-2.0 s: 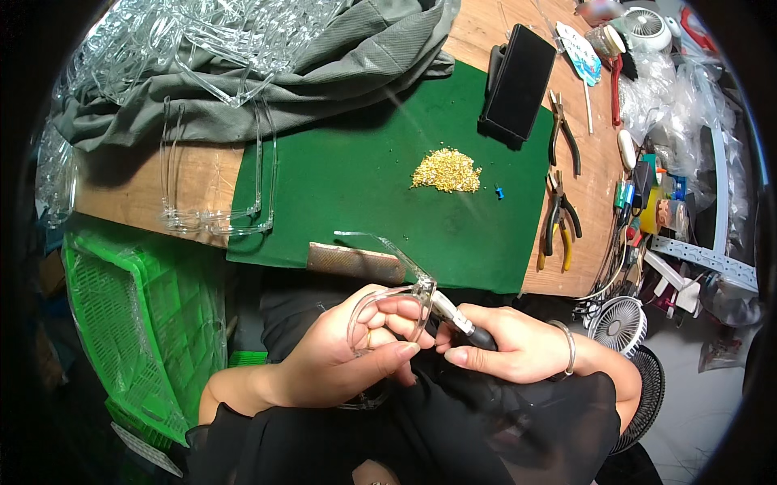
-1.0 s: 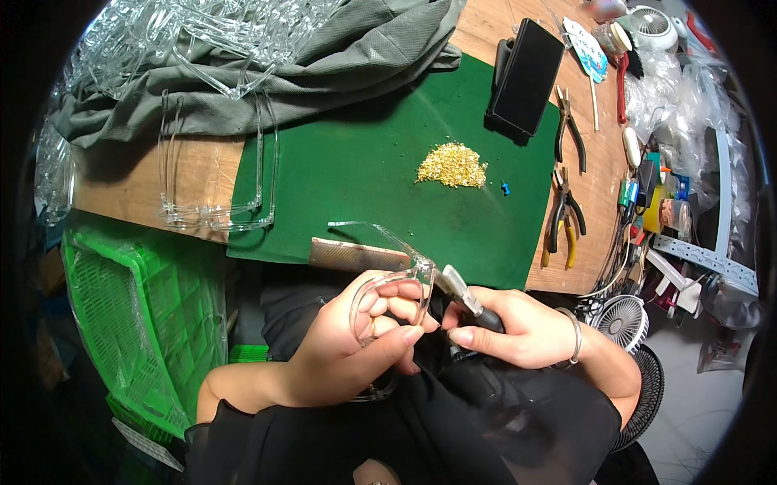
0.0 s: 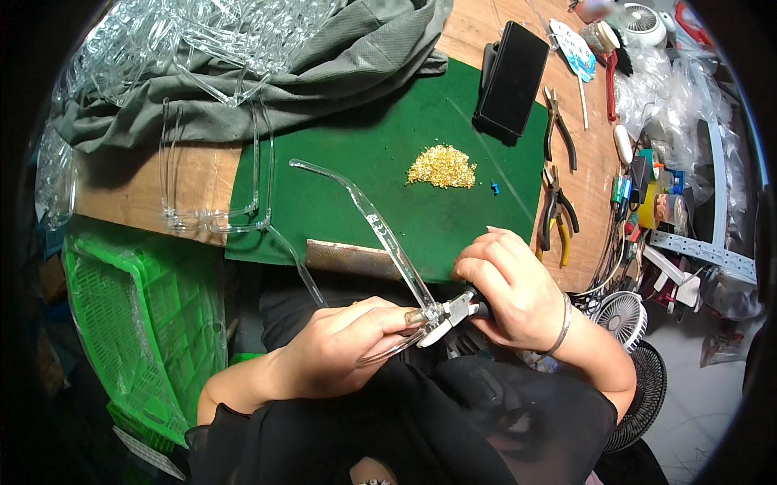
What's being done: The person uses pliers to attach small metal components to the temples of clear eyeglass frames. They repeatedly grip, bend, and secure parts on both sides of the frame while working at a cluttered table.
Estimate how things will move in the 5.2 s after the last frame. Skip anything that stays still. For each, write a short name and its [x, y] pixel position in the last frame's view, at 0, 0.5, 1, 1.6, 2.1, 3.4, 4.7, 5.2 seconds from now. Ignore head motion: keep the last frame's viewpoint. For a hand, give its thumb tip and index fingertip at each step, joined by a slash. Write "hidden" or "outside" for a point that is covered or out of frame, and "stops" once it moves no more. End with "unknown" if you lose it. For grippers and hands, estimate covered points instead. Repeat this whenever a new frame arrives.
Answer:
clear eyeglass frame: [410, 303] [413, 300] [373, 283] [337, 272] [333, 271] [406, 296] [405, 307] [393, 309]
black-handled pliers with white jaws: [464, 307] [465, 299] [455, 248] [414, 227] [406, 235] [503, 326] [515, 319] [467, 308]
left hand: [399, 341]/[418, 316] [387, 328]/[419, 305] [391, 334]/[406, 265] [358, 314]/[356, 238] [358, 319]/[357, 246] [413, 354]/[427, 298] [410, 358]/[427, 303] [400, 356]/[419, 314]
right hand: [467, 307]/[459, 271] [479, 284]/[478, 277] [441, 267]/[444, 241] [421, 240]/[421, 227] [414, 243]/[415, 231] [421, 303]/[437, 290] [427, 315]/[441, 290] [460, 316]/[454, 291]

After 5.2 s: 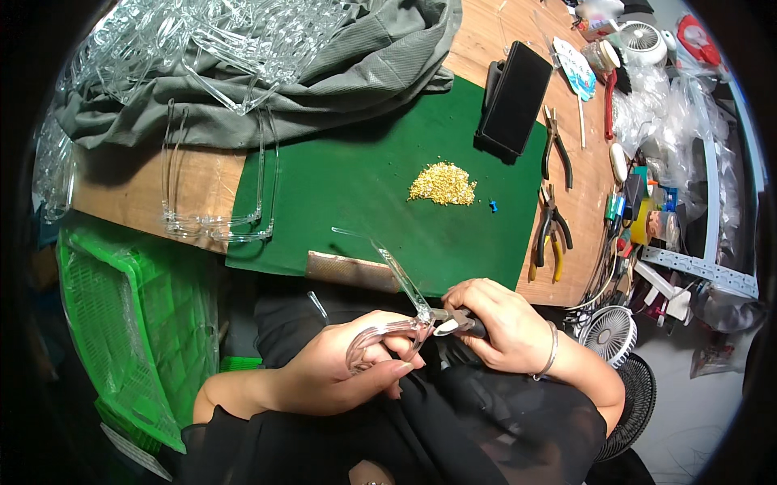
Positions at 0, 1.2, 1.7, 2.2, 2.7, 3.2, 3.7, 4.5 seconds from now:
clear eyeglass frame: [395, 323] [406, 318] [404, 311] [408, 311] [351, 318] [340, 318] [317, 298] [347, 272]
black-handled pliers with white jaws: [464, 323] [458, 332] [456, 322] [457, 321] [470, 239] [468, 249] [434, 254] [405, 245]
left hand: [401, 368]/[420, 328] [388, 361]/[412, 344] [393, 362]/[411, 336] [391, 355]/[414, 334] [377, 365]/[416, 284] [361, 346]/[403, 273] [344, 378]/[335, 331] [362, 334]/[350, 259]
right hand: [457, 330]/[453, 306] [461, 335]/[468, 315] [460, 321]/[453, 293] [458, 318]/[459, 296] [443, 261]/[443, 242] [441, 269]/[441, 241] [440, 264]/[436, 241] [412, 253]/[411, 242]

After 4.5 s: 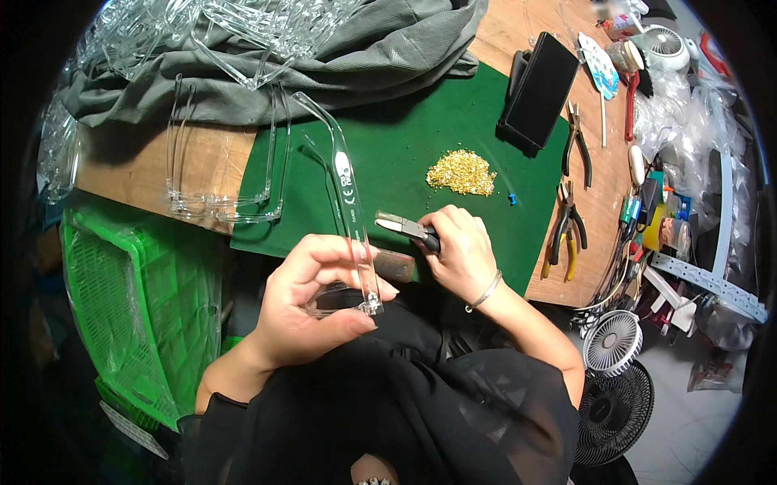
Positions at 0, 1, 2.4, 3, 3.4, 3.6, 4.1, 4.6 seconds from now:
clear eyeglass frame: [358, 261] [444, 285] [447, 295] [447, 294] [445, 294] stops
black-handled pliers with white jaws: [418, 233] [516, 356] [514, 349] [508, 354] [505, 354] [504, 355] [497, 362] [495, 361]
left hand: [373, 330]/[362, 246] [440, 345]/[441, 271] [435, 349]/[441, 281] [435, 352]/[441, 281] [434, 351]/[442, 282] [433, 353]/[440, 283] stops
right hand: [425, 241]/[425, 230] [436, 325]/[448, 313] [434, 334]/[449, 319] [435, 337]/[450, 321] [431, 332]/[448, 318] [432, 332]/[448, 321] [429, 332]/[441, 317] [429, 332]/[441, 318]

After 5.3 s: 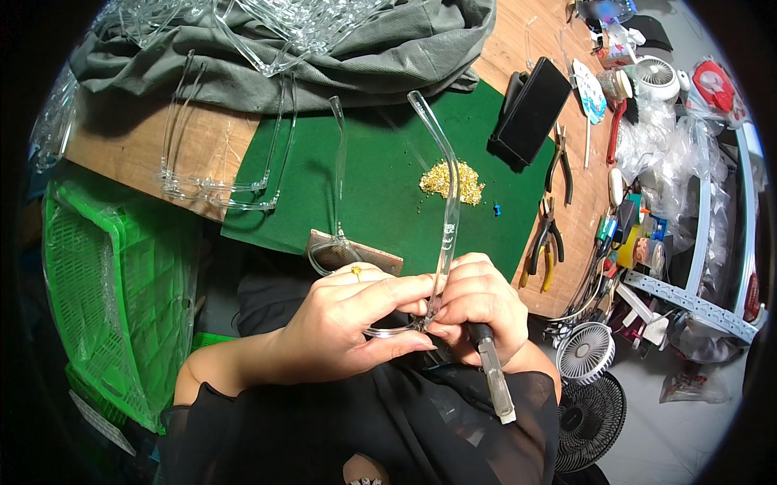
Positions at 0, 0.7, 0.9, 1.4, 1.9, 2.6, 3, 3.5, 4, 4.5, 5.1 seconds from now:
clear eyeglass frame: [437, 291] [437, 290] [436, 290] [434, 288] [420, 282] [418, 279] [422, 282] [417, 280] [406, 214] [384, 224] [381, 225]
black-handled pliers with white jaws: [489, 358] [485, 365] [485, 362] [490, 356] [454, 323] [453, 324] [462, 315] [467, 298] [434, 342] [420, 323] [410, 314]
left hand: [424, 347]/[434, 278] [424, 348]/[432, 278] [423, 348]/[431, 278] [421, 350]/[432, 279] [412, 340]/[428, 263] [409, 334]/[423, 264] [412, 337]/[429, 266] [409, 342]/[428, 259] [427, 273]/[426, 222] [400, 264]/[406, 238] [384, 265]/[413, 235]
right hand: [422, 326]/[438, 314] [422, 328]/[436, 313] [419, 327]/[436, 313] [422, 331]/[435, 312] [435, 351]/[433, 338] [433, 344]/[459, 331] [445, 338]/[455, 316] [446, 325]/[453, 310] [419, 381]/[409, 385] [403, 347]/[389, 375] [384, 326]/[386, 373]

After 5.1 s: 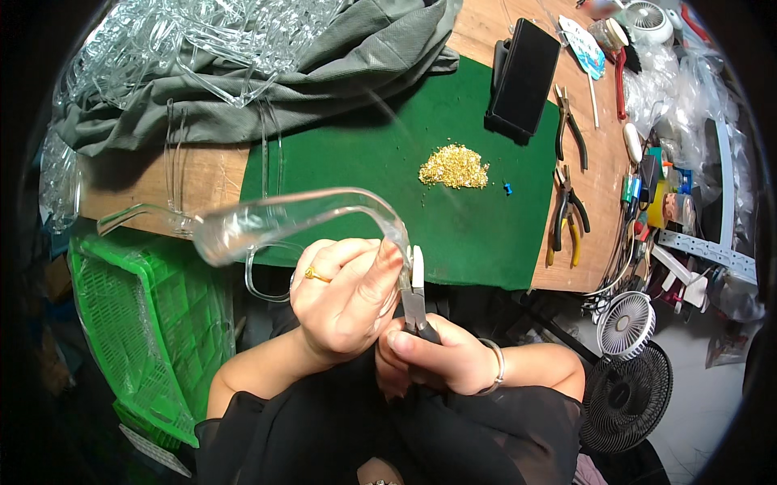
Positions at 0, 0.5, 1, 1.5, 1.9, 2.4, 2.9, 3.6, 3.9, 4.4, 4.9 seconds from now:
clear eyeglass frame: [370, 230] [373, 213] [342, 225] [360, 245] [397, 239] [433, 268] [439, 280] [443, 285] stops
black-handled pliers with white jaws: [416, 315] [416, 310] [498, 287] [432, 203] [461, 199] [511, 340] [515, 333] [508, 345] [508, 340] [505, 346] [500, 353]
left hand: [385, 269]/[399, 236] [393, 256]/[392, 208] [395, 282]/[354, 214] [390, 291]/[369, 241] [421, 298]/[399, 210] [433, 324]/[420, 242] [435, 333]/[427, 256] [436, 336]/[432, 264] [434, 336]/[431, 266] [434, 334]/[432, 267] [428, 327]/[436, 267]
right hand: [389, 332]/[400, 377] [411, 324]/[373, 354] [467, 315]/[467, 297] [436, 215]/[436, 203] [442, 210]/[449, 206] [423, 303]/[439, 294] [424, 313]/[439, 300] [426, 319]/[440, 305] stops

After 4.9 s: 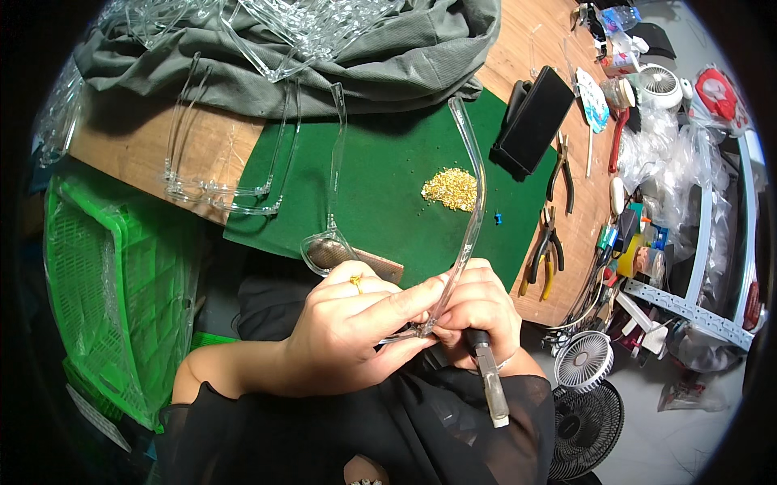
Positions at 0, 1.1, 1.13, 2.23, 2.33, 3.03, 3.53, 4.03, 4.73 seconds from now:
clear eyeglass frame: [446, 295] [439, 304] [438, 304] [418, 281] [416, 282] [136, 322] [213, 175] [242, 186] [242, 186]
black-handled pliers with white jaws: [487, 364] [463, 320] [463, 321] [460, 261] [455, 260] [481, 258] [468, 259] [460, 254] [451, 258]
clear eyeglass frame: hidden hidden hidden hidden hidden hidden hidden [339, 13] outside
left hand: [418, 334]/[442, 277] [409, 351]/[441, 296] [409, 350]/[438, 296] [405, 334]/[422, 252] [411, 341]/[421, 247] [89, 331]/[98, 296] [279, 214]/[272, 181] [351, 35]/[363, 14] outside
right hand: [420, 323]/[438, 316] [463, 321]/[457, 289] [462, 321]/[457, 290] [439, 282]/[449, 262] [433, 274]/[442, 256] [450, 270]/[454, 254] [442, 270]/[450, 253] [437, 266]/[445, 251] [430, 269]/[440, 251]

